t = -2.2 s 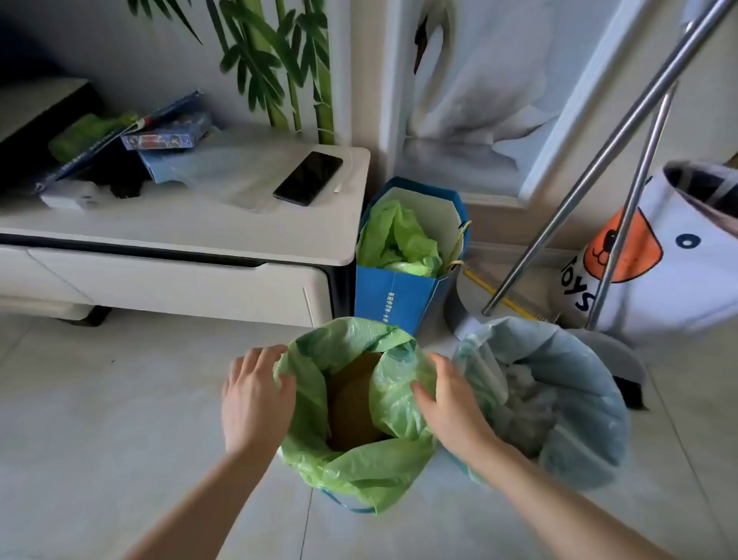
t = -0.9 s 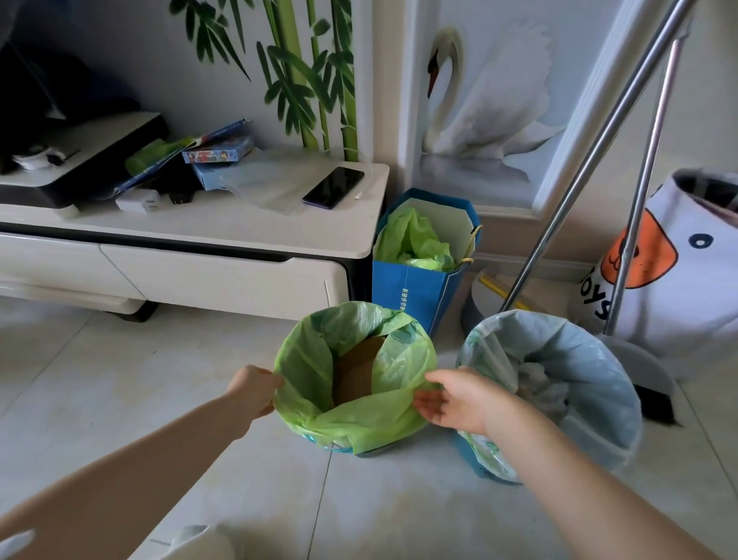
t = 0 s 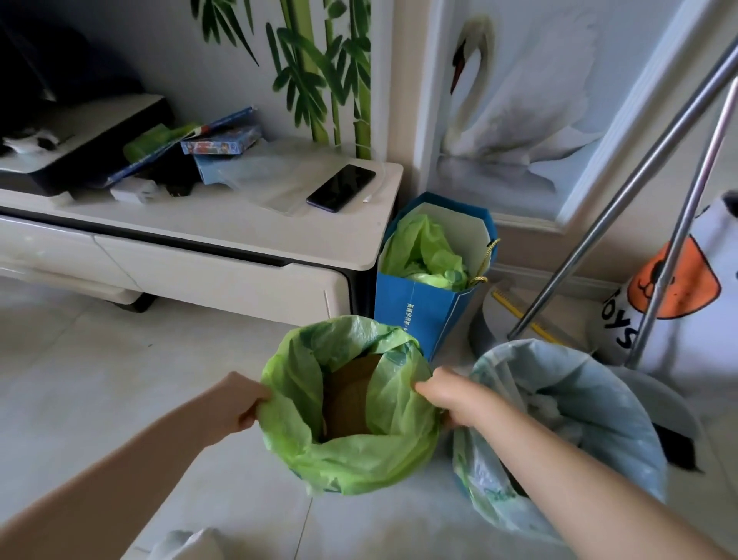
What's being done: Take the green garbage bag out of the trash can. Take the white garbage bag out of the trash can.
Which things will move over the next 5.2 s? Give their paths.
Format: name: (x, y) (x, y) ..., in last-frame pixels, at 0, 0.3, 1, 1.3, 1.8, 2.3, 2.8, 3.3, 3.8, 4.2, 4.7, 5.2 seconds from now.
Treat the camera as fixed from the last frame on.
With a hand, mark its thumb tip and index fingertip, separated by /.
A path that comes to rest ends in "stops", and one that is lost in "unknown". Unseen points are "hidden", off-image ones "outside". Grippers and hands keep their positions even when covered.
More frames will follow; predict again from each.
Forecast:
green garbage bag: (352, 406) (351, 381) (366, 394) (366, 394) (351, 387) (352, 325) (356, 350) (364, 521) (352, 492) (347, 468) (337, 459) (336, 459)
left hand: (265, 403)/(263, 402) (259, 374)/(265, 368) (267, 403)/(258, 440) (286, 415)/(282, 394) (261, 379)/(265, 372) (162, 268)/(95, 279) unknown
right hand: (410, 384)/(425, 386) (419, 352)/(426, 357) (437, 427)/(453, 428) (458, 413)/(453, 406) (478, 368)/(438, 352) (609, 264)/(598, 238) unknown

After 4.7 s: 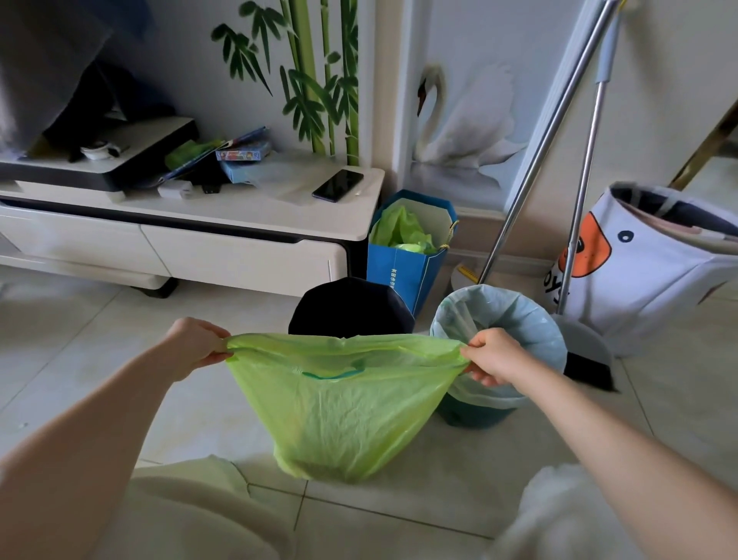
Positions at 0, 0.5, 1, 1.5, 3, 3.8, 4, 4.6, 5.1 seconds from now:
green garbage bag: (340, 402) (340, 401) (359, 416) stops
white garbage bag with green print: (496, 326) (496, 326) (496, 326) (496, 326) (513, 325) (508, 328) (513, 327) (509, 327) (500, 326)
left hand: (223, 355)/(228, 343) (232, 332)/(236, 332) (358, 322)/(365, 320) (431, 338)/(435, 343) (436, 283)/(441, 281) (429, 287)/(431, 272) (450, 282)/(452, 262) (472, 289)/(471, 292) (431, 288)/(433, 289)
right hand: (463, 349)/(464, 358) (475, 347)/(472, 350) (538, 372)/(533, 379) (561, 369)/(567, 379) (603, 328)/(598, 316) (595, 359)/(603, 357) (583, 375)/(593, 390) (548, 338)/(549, 342) (564, 339)/(558, 332)

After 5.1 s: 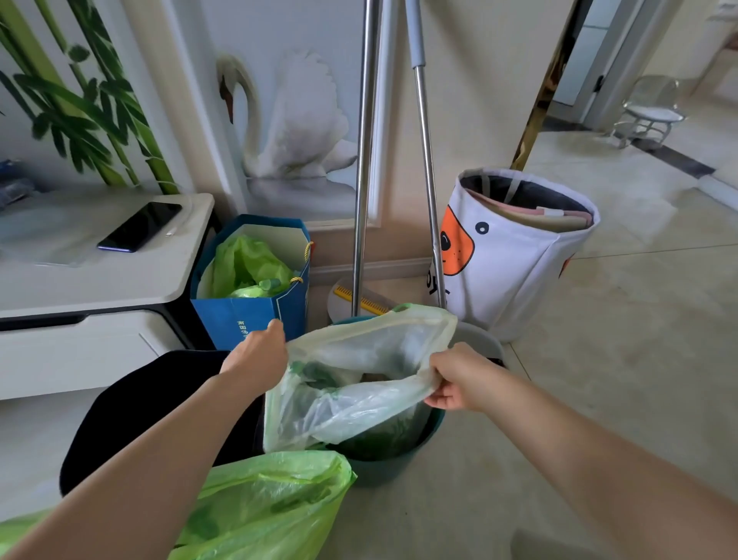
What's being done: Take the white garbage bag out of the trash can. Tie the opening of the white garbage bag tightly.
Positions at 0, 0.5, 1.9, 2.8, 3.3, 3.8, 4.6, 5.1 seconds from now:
white garbage bag with green print: (357, 383) (366, 352) outside outside outside outside outside outside
left hand: (271, 346)/(275, 347) (266, 285)/(282, 270) (244, 497)/(248, 492) outside/(177, 557) (221, 545)/(219, 530) (332, 487)/(333, 457) (343, 479)/(340, 454) (356, 453)/(357, 461)
right hand: (435, 374)/(428, 366) (459, 294)/(452, 286) outside (601, 496)/(592, 498) (580, 500)/(569, 473) (525, 497)/(527, 463) outside (421, 538)/(414, 551)

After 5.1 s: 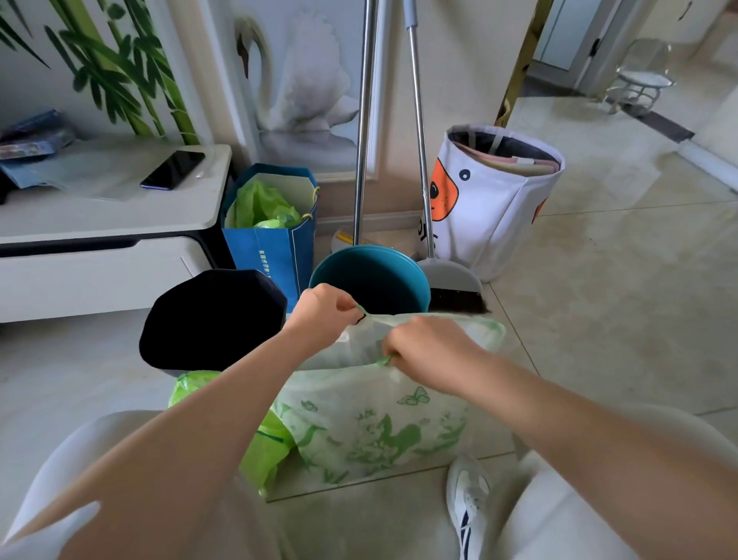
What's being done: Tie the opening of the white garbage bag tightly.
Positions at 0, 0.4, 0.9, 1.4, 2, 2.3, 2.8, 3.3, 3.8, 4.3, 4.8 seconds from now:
white garbage bag with green print: (375, 402) (384, 413) (380, 460) (372, 467) (381, 467) (397, 453) (393, 443) (391, 439) (399, 435) (403, 430) (396, 422)
left hand: (361, 310)/(361, 317) (371, 256)/(376, 256) (391, 281)/(397, 280) (392, 288)/(397, 282) (433, 395)/(426, 362) (426, 358)/(418, 355) (410, 359)/(408, 367) (399, 355)/(404, 361) (407, 349)/(402, 359) (412, 340)/(422, 326) (413, 345)/(415, 345)
right hand: (403, 351)/(399, 361) (465, 248)/(450, 247) (430, 276)/(430, 277) (405, 289)/(399, 295) (394, 284)/(396, 294) (432, 256)/(431, 265) (464, 260)/(492, 294) (451, 250)/(469, 293) (436, 251)/(470, 278) (450, 260)/(466, 263) (420, 263)/(438, 271)

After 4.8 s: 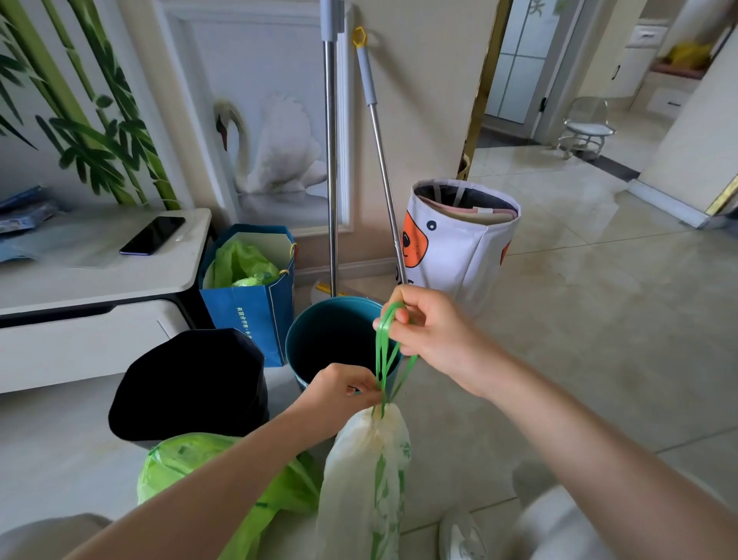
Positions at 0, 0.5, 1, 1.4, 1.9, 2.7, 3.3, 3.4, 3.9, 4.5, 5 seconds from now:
white garbage bag with green print: (364, 485) (360, 492) (363, 492) (362, 506) (358, 511) (351, 495) (349, 499) (349, 501) (350, 518) (353, 509) (354, 509)
left hand: (383, 400)/(385, 399) (363, 386)/(364, 396) (378, 405)/(389, 408) (381, 433)/(403, 428) (389, 433)/(391, 439) (356, 398)/(362, 412) (348, 398)/(351, 414) (349, 401)/(352, 417) (359, 426)/(358, 429) (353, 415)/(350, 404) (362, 411)/(360, 404)
right hand: (377, 324)/(395, 330) (438, 313)/(419, 307) (403, 316)/(398, 334) (380, 314)/(367, 320) (388, 308)/(371, 312) (385, 407)/(388, 432) (381, 412)/(374, 419) (386, 388)/(377, 400) (360, 432)/(355, 433) (359, 430)/(357, 427) (368, 416)/(360, 409)

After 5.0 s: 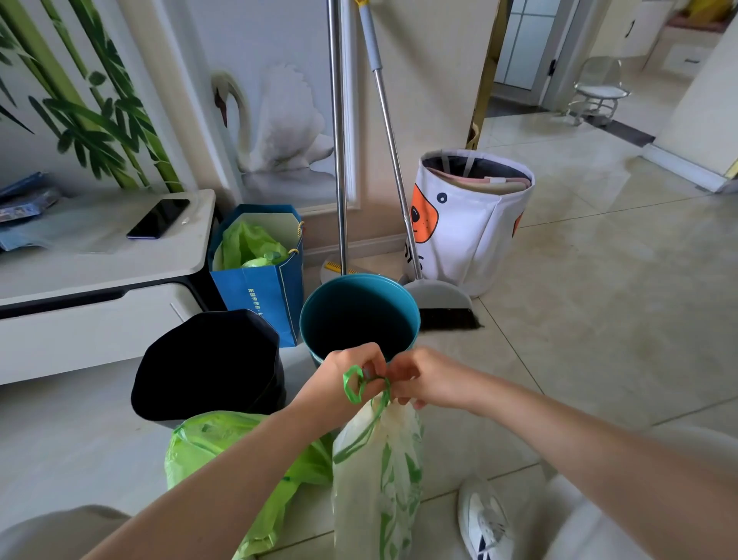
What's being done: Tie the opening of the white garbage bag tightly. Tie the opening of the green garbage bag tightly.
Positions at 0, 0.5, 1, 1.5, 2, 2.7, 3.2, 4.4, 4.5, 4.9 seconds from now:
green garbage bag: (225, 450) (225, 450) (225, 450) (225, 450) (225, 450) (225, 450) (225, 450) (192, 476) (182, 491) (171, 542)
white garbage bag with green print: (377, 479) (377, 475) (372, 476) (369, 486) (368, 490) (360, 487) stops
left hand: (384, 384)/(382, 377) (380, 387)/(377, 382) (359, 394)/(353, 391) (325, 417)/(321, 416) (279, 465)/(277, 470) (261, 462)/(253, 473) (247, 492)/(245, 509) (216, 462)/(212, 468) (192, 462)/(188, 468) (123, 459)/(127, 464)
right hand: (390, 389)/(381, 382) (395, 369)/(390, 379) (433, 341)/(439, 351) (417, 332)/(414, 341) (436, 366)/(431, 368) (439, 377)/(422, 374) (336, 375)/(338, 384) (262, 410)/(272, 413) (258, 402)/(260, 403) (277, 394)/(284, 404)

